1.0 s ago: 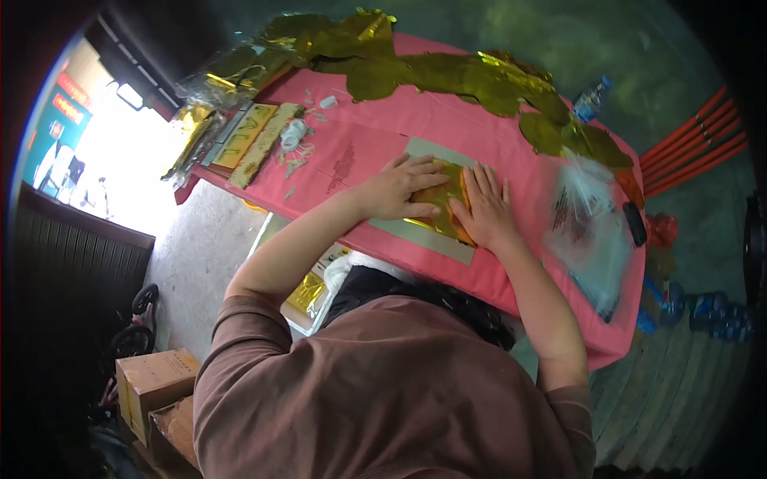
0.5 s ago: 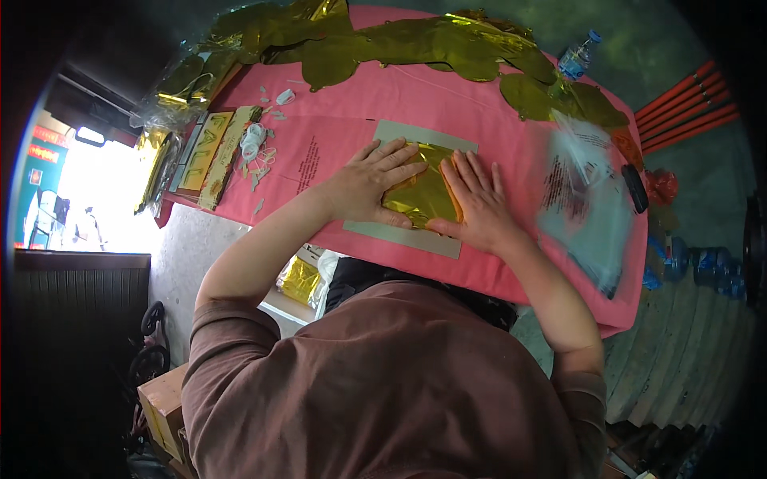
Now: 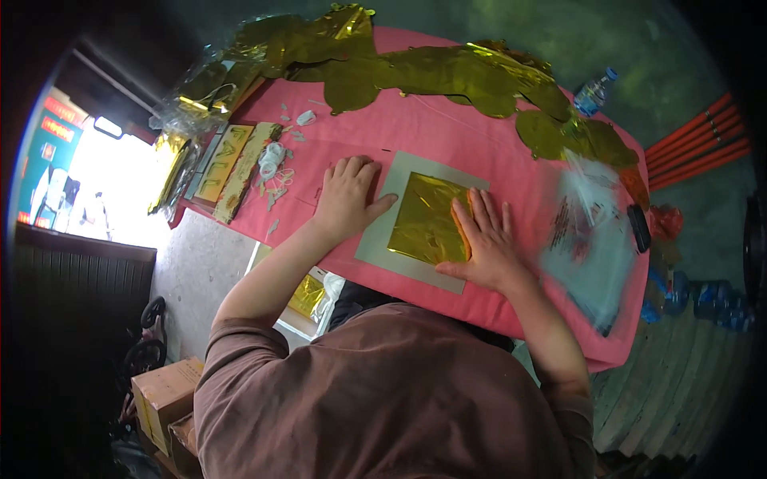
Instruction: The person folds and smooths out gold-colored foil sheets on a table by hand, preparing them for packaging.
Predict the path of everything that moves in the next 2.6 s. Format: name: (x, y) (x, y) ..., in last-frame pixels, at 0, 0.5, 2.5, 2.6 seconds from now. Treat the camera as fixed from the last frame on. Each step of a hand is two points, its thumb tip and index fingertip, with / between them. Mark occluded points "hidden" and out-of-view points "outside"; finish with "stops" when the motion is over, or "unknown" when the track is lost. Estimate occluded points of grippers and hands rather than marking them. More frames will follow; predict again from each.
left hand: (391, 203)/(378, 166) (384, 186)/(371, 170) (379, 174)/(381, 160) (379, 175)/(384, 160)

